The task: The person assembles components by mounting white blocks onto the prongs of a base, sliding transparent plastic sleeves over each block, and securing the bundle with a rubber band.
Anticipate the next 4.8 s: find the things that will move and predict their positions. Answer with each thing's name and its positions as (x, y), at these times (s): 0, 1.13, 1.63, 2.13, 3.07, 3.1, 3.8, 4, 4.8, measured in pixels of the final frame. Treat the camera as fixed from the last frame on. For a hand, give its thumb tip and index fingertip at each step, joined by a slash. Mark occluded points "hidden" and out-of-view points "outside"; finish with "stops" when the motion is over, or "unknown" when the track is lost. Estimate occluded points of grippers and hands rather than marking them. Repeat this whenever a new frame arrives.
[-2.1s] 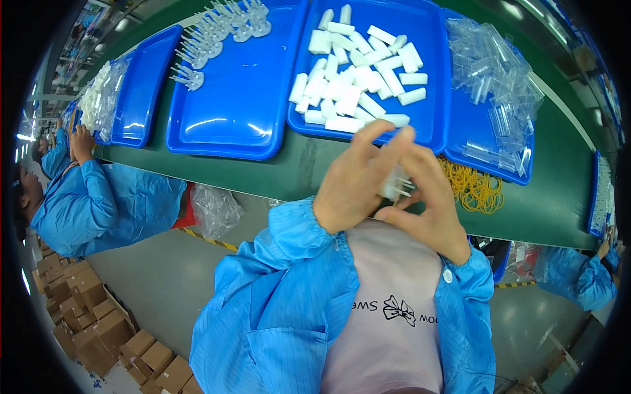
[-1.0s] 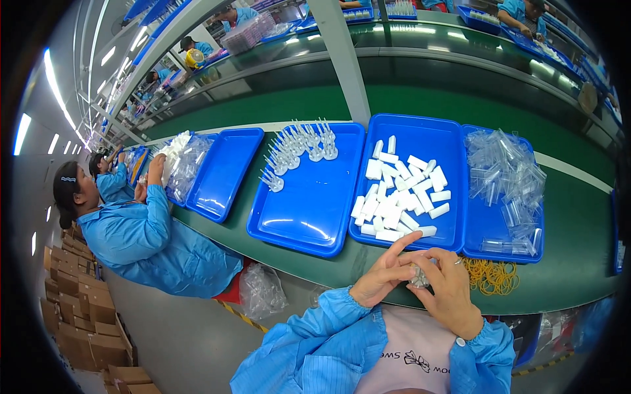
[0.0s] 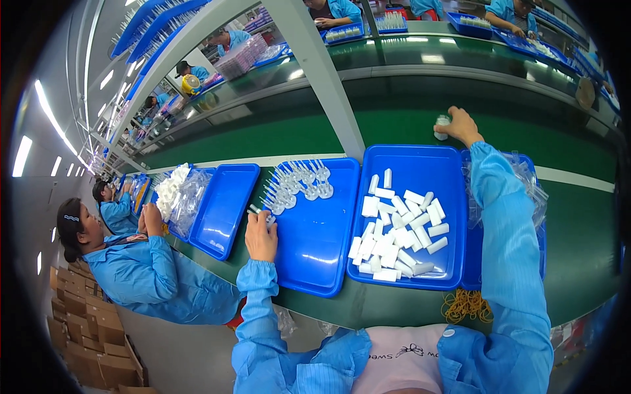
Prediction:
assembled bundle of sleeved white blocks: (442, 127) (303, 173) stops
round pronged plastic base: (267, 218) (356, 295) (385, 310) (386, 308) (387, 314) (389, 315) (380, 294) (388, 298) (406, 297)
white block: hidden hidden (421, 248) (420, 255) (401, 304) (402, 305) (389, 275) (400, 277) (412, 279)
white block: hidden hidden hidden hidden hidden hidden (421, 250) (428, 233) (424, 234)
left hand: (274, 224)/(268, 213) (354, 297)/(351, 282) (378, 310)/(376, 299) (380, 308)/(379, 299) (387, 313)/(385, 301) (388, 313)/(386, 301) (377, 296)/(374, 282) (382, 298)/(381, 283) (394, 299)/(395, 287)
right hand: (438, 128)/(449, 113) (421, 201)/(409, 188) (432, 234)/(418, 230) (430, 241)/(420, 238) (409, 293)/(409, 288) (408, 296)/(408, 291) (427, 257)/(425, 248) (430, 246)/(429, 234) (432, 234)/(419, 214)

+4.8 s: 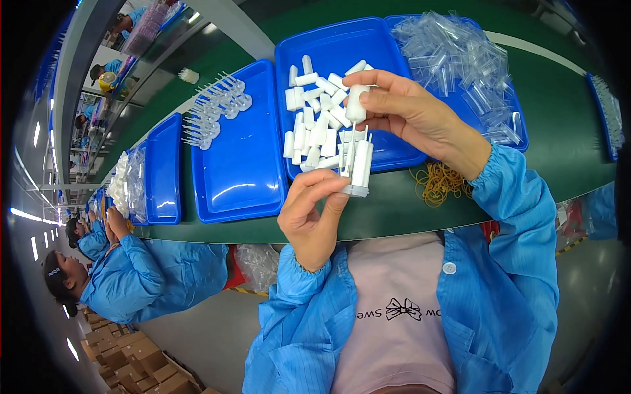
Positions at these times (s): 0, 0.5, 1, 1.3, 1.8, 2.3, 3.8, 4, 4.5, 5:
round pronged plastic base: (355, 185) (362, 187) (365, 194) (366, 191) (344, 175) (374, 176) (363, 175) (363, 177) (363, 181) (362, 182)
white block: (362, 164) (372, 168) (381, 177) (383, 179) (358, 157) (391, 161) hidden hidden hidden hidden
white block: (357, 103) (368, 129) (369, 165) (369, 171) (348, 155) (384, 157) hidden hidden hidden hidden
white block: (383, 95) (383, 95) (383, 95) (383, 95) (378, 93) (377, 109) (369, 153) (369, 155) stops
white block: (382, 114) (382, 114) (382, 114) (382, 114) (382, 114) (382, 114) (382, 114) (377, 97) (365, 99) (360, 111)
left hand: (348, 195)/(342, 179) (357, 195)/(356, 182) (363, 201)/(355, 182) (360, 194)/(329, 160) (339, 179)/(331, 163) (371, 184)/(370, 169) (355, 181)/(351, 166) (354, 181)/(352, 166) (354, 188)/(351, 174) (353, 187)/(350, 173)
right hand: (363, 97)/(344, 84) (369, 104)/(352, 103) (373, 151)/(363, 144) (375, 155)/(369, 153) (391, 114)/(387, 104) (376, 91)/(367, 94) (386, 92)/(379, 86) (388, 102)/(385, 99) (368, 100)/(360, 96) (370, 100)/(355, 105)

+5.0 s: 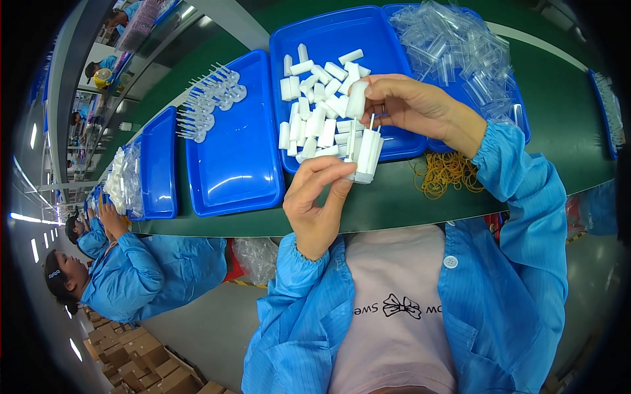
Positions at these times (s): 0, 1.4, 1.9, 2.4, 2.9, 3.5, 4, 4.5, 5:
round pronged plastic base: (360, 174) (346, 166) (345, 169) (348, 174) (362, 191) (368, 196) (370, 210) (379, 205) (382, 196)
white block: (357, 100) (345, 142) (348, 147) (353, 152) (373, 168) (384, 173) (396, 192) (403, 194) (401, 188)
white block: hidden hidden (360, 80) (369, 76) (369, 87) (368, 140) (371, 187) (382, 188) (382, 172)
left hand: (350, 179)/(347, 165) (338, 172)/(328, 157) (336, 172)/(331, 160) (339, 179)/(334, 164) (351, 193)/(352, 181) (356, 204)/(362, 190) (362, 213)/(362, 210) (364, 215)/(375, 211) (371, 204)/(364, 190)
right hand: (368, 89)/(353, 95) (357, 88)/(347, 77) (361, 86)/(357, 75) (370, 85)/(358, 73) (371, 73)/(355, 67) (361, 114)/(346, 103) (369, 168)/(368, 162) (383, 172)/(386, 166) (382, 174)/(367, 152)

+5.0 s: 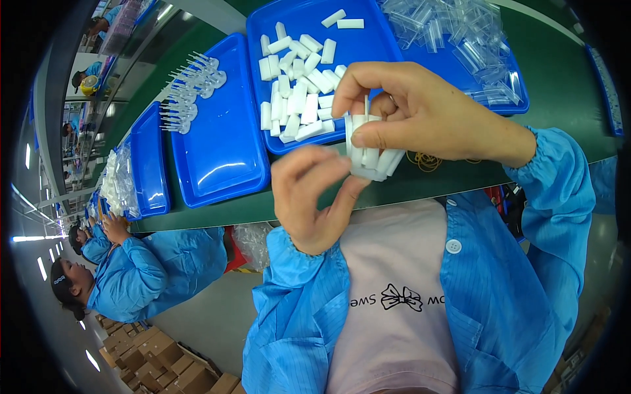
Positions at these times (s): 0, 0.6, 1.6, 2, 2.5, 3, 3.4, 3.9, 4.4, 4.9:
round pronged plastic base: (368, 170) (373, 182) (357, 161) (351, 154) (346, 149) (335, 163) (323, 165) (330, 166) (326, 160) (344, 167)
transparent plastic sleeve: hidden hidden hidden hidden (432, 60) (386, 126) (378, 140) (382, 144) (371, 144) (394, 153)
left hand: (359, 180)/(347, 165) (371, 199)/(368, 149) (350, 170)/(321, 119) (327, 148)/(336, 118) (342, 152)/(339, 114) (368, 176)/(334, 126) (361, 172)/(323, 129) (361, 173)/(334, 140) (356, 167)/(330, 132) (366, 177)/(348, 142)
right hand: (364, 145)/(346, 122) (382, 147)/(325, 126) (375, 162)/(346, 141) (466, 61)/(468, 49) (434, 75)/(418, 51) (395, 140)/(365, 85) (387, 156)/(375, 115) (386, 157)/(380, 123) (392, 155)/(381, 125) (409, 150)/(402, 136)

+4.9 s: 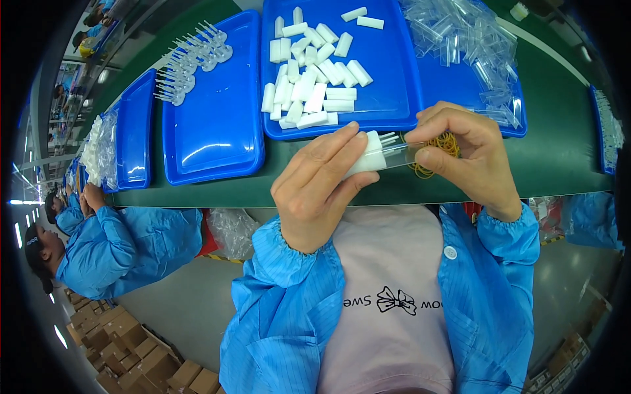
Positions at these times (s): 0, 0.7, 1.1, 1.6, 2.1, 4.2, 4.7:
round pronged plastic base: (350, 161) (358, 148) (369, 165) (355, 148) (347, 144) (388, 175) (369, 160)
transparent plastic sleeve: (402, 155) (423, 148) (409, 169) (395, 152) (376, 147) (425, 162) hidden
transparent plastic sleeve: hidden hidden hidden hidden hidden (436, 115) (427, 131)
left hand: (368, 175)/(360, 136) (360, 165)/(346, 121) (378, 188)/(361, 141) (357, 169)/(345, 129) (342, 158)/(332, 123) (381, 189)/(393, 151) (370, 177)/(364, 124)
right hand: (418, 154)/(413, 139) (442, 153)/(448, 133) (429, 172)/(436, 154) (428, 135)/(429, 116) (435, 75)/(435, 53) (440, 107)/(430, 112) (452, 122)/(425, 124)

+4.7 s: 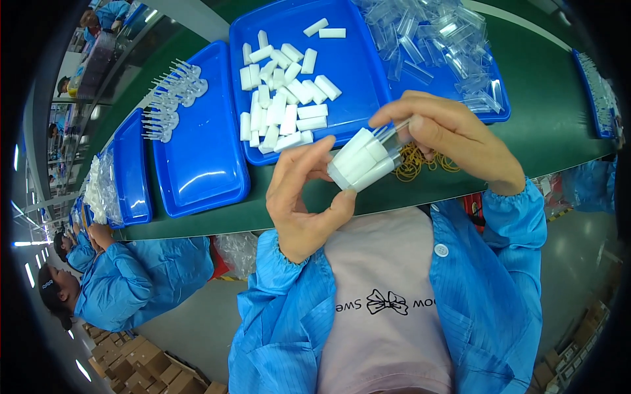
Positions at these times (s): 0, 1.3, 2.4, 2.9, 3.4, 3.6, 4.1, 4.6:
round pronged plastic base: (341, 174) (342, 175) (330, 149) (333, 157) (347, 168) (346, 170) (344, 167) (341, 166)
transparent plastic sleeve: (390, 138) (371, 169) (364, 148) hidden hidden hidden hidden hidden
transparent plastic sleeve: hidden hidden (419, 77) (391, 106) (385, 105) (386, 122) (396, 136) (385, 148)
left hand: (345, 190)/(330, 141) (352, 194)/(343, 172) (342, 168)/(317, 124) (355, 174)/(323, 133) (364, 188)/(343, 146) (365, 189)/(344, 147) (355, 183)/(332, 157) (354, 182)/(338, 157)
right hand: (413, 125)/(390, 130) (390, 163)/(393, 147) (411, 84)/(406, 61) (381, 100)/(380, 99) (375, 99)/(375, 103) (381, 105)/(372, 112) (411, 123)/(415, 116) (405, 137)/(412, 126)

